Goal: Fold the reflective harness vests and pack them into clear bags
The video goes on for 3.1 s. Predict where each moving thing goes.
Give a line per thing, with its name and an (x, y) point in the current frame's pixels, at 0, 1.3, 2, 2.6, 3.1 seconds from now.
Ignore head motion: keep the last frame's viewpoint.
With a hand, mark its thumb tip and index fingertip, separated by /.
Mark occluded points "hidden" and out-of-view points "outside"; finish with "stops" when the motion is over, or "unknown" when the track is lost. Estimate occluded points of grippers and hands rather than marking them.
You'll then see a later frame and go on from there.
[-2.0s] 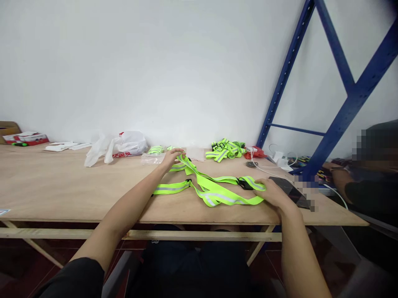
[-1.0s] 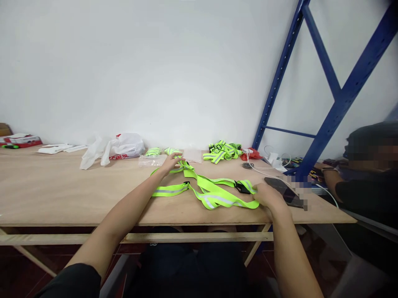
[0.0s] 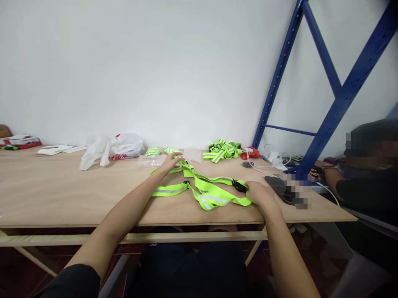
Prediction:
neon green reflective harness vest: (200, 183) (191, 183) stops
left hand: (184, 159)/(183, 155) (174, 153)/(171, 150) (218, 221)/(214, 216) (212, 252)/(217, 215) (212, 244)/(220, 224)
right hand: (251, 192)/(245, 188) (261, 175)/(260, 171) (234, 188)/(231, 186) (226, 192)/(220, 186) (229, 188)/(226, 189)

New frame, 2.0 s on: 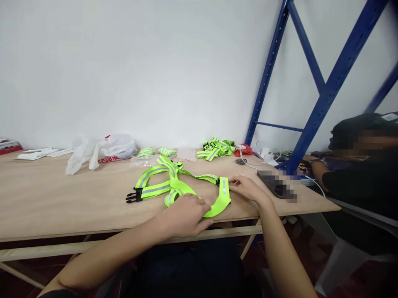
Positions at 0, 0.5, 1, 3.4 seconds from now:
left hand: (212, 219)/(208, 215) (207, 250)/(211, 213) (206, 242)/(214, 221) unknown
right hand: (227, 185)/(225, 183) (219, 189)/(214, 184) (222, 185)/(219, 187) (230, 183)/(224, 180)

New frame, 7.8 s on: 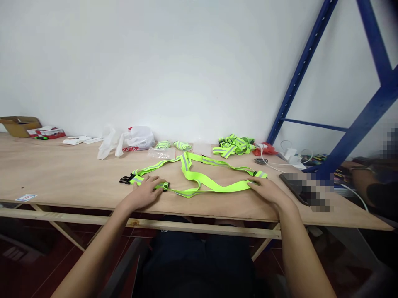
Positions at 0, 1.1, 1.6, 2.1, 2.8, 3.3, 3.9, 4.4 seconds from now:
left hand: (164, 186)/(167, 184) (149, 182)/(147, 183) (137, 184)/(144, 183) (144, 186)/(143, 191) (157, 188)/(153, 185) (147, 191)/(147, 192) (139, 189)/(137, 184) (122, 184)/(122, 180)
right hand: (248, 182)/(245, 179) (241, 187)/(242, 177) stops

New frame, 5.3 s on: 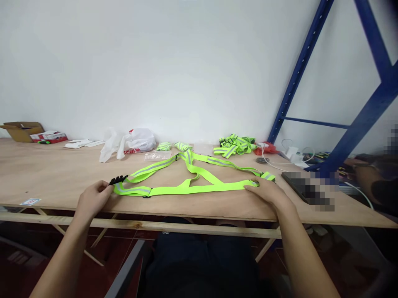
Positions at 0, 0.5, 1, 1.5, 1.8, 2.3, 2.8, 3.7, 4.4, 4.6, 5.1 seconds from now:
neon green reflective harness vest: (196, 171) (196, 171) (195, 172) (198, 171) (202, 172) (208, 177) (212, 177) (213, 177) (214, 176) (212, 178) (212, 179)
left hand: (112, 186)/(111, 191) (119, 188)/(119, 178) (108, 178)/(103, 191) (139, 176)/(136, 166) (201, 204)/(201, 185) (210, 218)/(209, 199) (209, 199)/(214, 190) (211, 201)/(219, 191) (209, 184)/(209, 184) (201, 163)/(202, 162) (197, 158)/(200, 158)
right hand: (245, 186)/(249, 182) (246, 186)/(250, 182) (246, 186)/(250, 182) (248, 188)/(255, 188) (254, 191)/(264, 196) (218, 198)/(213, 185) (219, 199)/(219, 187) (220, 198)/(214, 187) (212, 196)/(211, 186) stops

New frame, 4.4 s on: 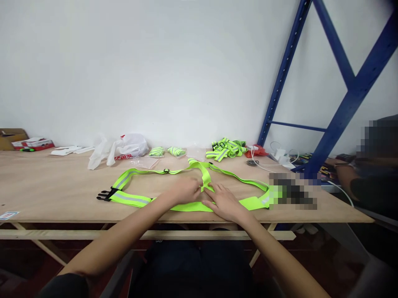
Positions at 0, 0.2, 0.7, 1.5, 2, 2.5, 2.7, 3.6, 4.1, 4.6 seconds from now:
neon green reflective harness vest: (205, 180) (204, 181) (204, 182) (196, 177) (196, 178) (194, 178) (195, 179) (195, 178) (196, 178) (203, 180)
left hand: (201, 188)/(201, 188) (193, 167)/(194, 166) (189, 162)/(192, 162) (190, 159)/(186, 160) (191, 161)/(193, 158) (187, 159)/(188, 160) (187, 159)/(189, 160) (186, 165)/(187, 164) (191, 162)/(192, 160) (207, 182)/(205, 175)

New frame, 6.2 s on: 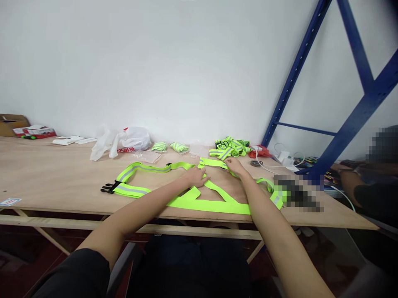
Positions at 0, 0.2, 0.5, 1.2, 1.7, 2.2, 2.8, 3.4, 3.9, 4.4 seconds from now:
right hand: (226, 161)/(224, 164) (226, 164)/(224, 166) (221, 165)/(217, 165) (213, 166)/(215, 168) (220, 164)/(214, 162) (226, 161)/(221, 158) (233, 156)/(228, 152) (213, 160)/(211, 160) (222, 165)/(220, 165) (217, 167)/(220, 166)

